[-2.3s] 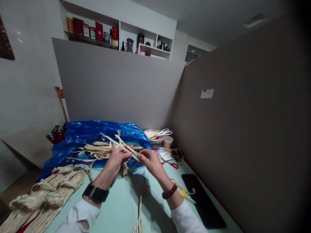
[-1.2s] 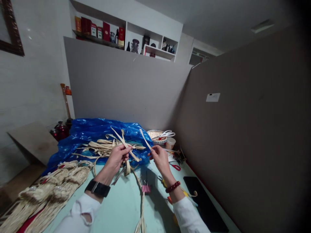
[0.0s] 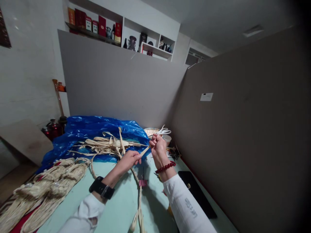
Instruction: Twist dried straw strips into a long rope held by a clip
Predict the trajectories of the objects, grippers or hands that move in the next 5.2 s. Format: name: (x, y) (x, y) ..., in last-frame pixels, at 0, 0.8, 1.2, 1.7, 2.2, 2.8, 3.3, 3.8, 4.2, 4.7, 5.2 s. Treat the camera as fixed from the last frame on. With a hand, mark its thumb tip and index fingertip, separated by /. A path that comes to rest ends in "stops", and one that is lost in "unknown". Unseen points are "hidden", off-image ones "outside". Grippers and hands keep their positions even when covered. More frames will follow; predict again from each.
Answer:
long dried straw strip: (146, 150) (157, 159) (157, 151) (147, 146) (144, 149) (142, 152) (139, 154) (142, 153) (146, 152) (153, 151) (154, 150)
left hand: (143, 156)/(140, 164) (152, 174)/(149, 181) (151, 159)/(151, 165) (143, 157)/(141, 158) (142, 155)/(141, 157) (142, 158)/(140, 156) (140, 157)/(139, 158) (141, 157)/(139, 157) (141, 157)/(140, 158) (139, 157)/(137, 159) (140, 154)/(137, 160)
right hand: (156, 132)/(156, 135) (169, 136)/(168, 138) (162, 141)/(159, 140) (144, 152)/(142, 153) (141, 155)/(140, 154) (141, 156)/(141, 156) (140, 157)/(140, 156) (141, 157)/(140, 157) (141, 157)/(140, 157) (147, 154)/(148, 153) (153, 150)/(151, 149)

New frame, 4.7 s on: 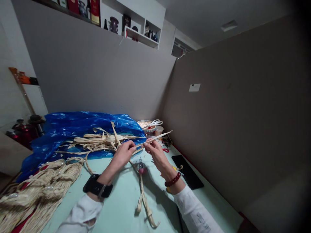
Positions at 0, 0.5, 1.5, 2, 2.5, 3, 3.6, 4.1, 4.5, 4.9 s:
long dried straw strip: (150, 140) (151, 139) (152, 142) (154, 140) (156, 141) (151, 137) (148, 149) (158, 153) (161, 159) (179, 206)
black smartphone: (188, 172) (188, 172) (188, 172) (185, 168) (208, 195) (218, 207) (218, 207) (218, 207) hidden hidden
left hand: (137, 148)/(136, 150) (138, 145)/(136, 151) (141, 159)/(139, 161) (141, 158)/(140, 160) (142, 159)/(141, 161) (141, 158)/(139, 159) (139, 167)/(135, 170) (142, 165)/(137, 174) (143, 182)/(140, 185) (146, 184)/(140, 189)
right hand: (146, 144)/(146, 143) (151, 139)/(149, 139) (154, 137)/(151, 141) (187, 173)/(194, 162) (218, 213)/(221, 194) (147, 149)/(145, 148) (151, 145)/(151, 144) (161, 139)/(160, 142) (157, 139)/(154, 146) (151, 168)/(152, 179)

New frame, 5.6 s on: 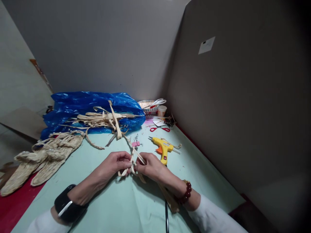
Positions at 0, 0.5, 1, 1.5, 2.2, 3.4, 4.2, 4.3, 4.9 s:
long dried straw strip: (164, 190) (169, 193) (145, 156) (149, 158) (143, 156) (142, 160) (141, 159) (140, 159) (143, 157)
left hand: (134, 164)/(133, 162) (137, 161)/(132, 164) (136, 160)/(130, 164) (136, 160)/(130, 165) (138, 162)/(134, 167) (135, 165)/(134, 166) (131, 164)/(131, 171) (132, 164)/(131, 171) (139, 171)/(139, 178)
right hand: (137, 168)/(140, 168) (141, 169)/(142, 168) (146, 166)/(148, 168) (146, 164)/(152, 170) (139, 164)/(143, 171) (137, 166)/(141, 176) (139, 167)/(138, 170) stops

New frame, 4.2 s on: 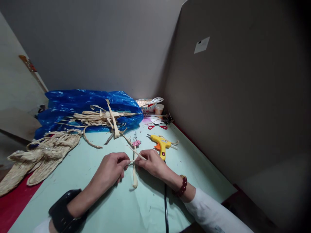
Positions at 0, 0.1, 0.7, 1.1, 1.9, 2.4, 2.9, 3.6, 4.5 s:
long dried straw strip: (139, 155) (139, 155) (142, 153) (142, 153) (142, 154) (143, 162) (167, 189) (164, 212) (158, 191)
left hand: (130, 160)/(130, 167) (131, 160)/(130, 167) (139, 166)/(138, 174) (139, 161)/(137, 168) (138, 157)/(133, 164) (137, 157)/(133, 165) (137, 157)/(135, 163) (138, 158)/(136, 162) (140, 159)/(135, 164)
right hand: (138, 163)/(137, 166) (138, 163)/(137, 166) (136, 163)/(137, 168) (136, 162)/(136, 168) (139, 156)/(142, 162) (146, 160)/(146, 158) (148, 151)/(149, 158) (145, 167)/(142, 171) (147, 157)/(147, 153)

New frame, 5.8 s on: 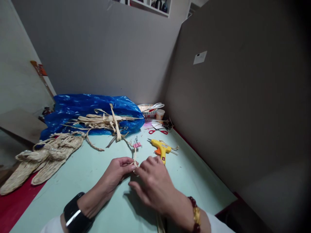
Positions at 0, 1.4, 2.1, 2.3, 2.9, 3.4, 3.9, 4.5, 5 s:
long dried straw strip: (159, 223) (159, 204) (157, 200) (157, 203) (155, 202) (159, 210) (160, 215) (152, 202) (146, 192)
left hand: (140, 167)/(138, 165) (135, 168)/(133, 174) (140, 183)/(145, 188) (143, 177)/(144, 186) (141, 163)/(138, 163) (137, 166)/(134, 171) (137, 167)/(132, 176) (139, 165)/(132, 171) (137, 163)/(133, 171)
right hand: (134, 177)/(137, 174) (139, 165)/(143, 175) (137, 165)/(135, 174) (136, 165)/(135, 172) (137, 165)/(137, 172) (140, 167)/(139, 169) (139, 169)/(141, 172) (140, 177)/(135, 180) (140, 163)/(138, 167)

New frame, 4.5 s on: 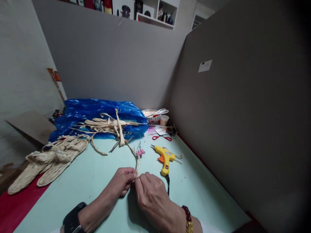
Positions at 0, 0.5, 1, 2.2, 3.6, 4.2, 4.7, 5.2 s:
long dried straw strip: (154, 215) (148, 203) (151, 210) (137, 217) (131, 208) (127, 197) (125, 194) (122, 194)
twisted straw rope: (138, 162) (136, 162) (139, 163) (139, 163) (138, 164) (135, 161) (134, 160) (132, 158)
left hand: (141, 173)/(134, 179) (139, 171)/(135, 178) (141, 178)/(139, 183) (139, 172)/(137, 182) (141, 174)/(135, 181) (134, 173)/(130, 180) (130, 171)/(127, 178) (126, 169)/(124, 175)
right hand: (142, 186)/(137, 189) (143, 171)/(140, 175) (141, 176)/(138, 180) (141, 179)/(138, 184) (146, 154)/(146, 160) (139, 147)/(141, 148) (138, 144)/(140, 149) (138, 145)/(139, 145)

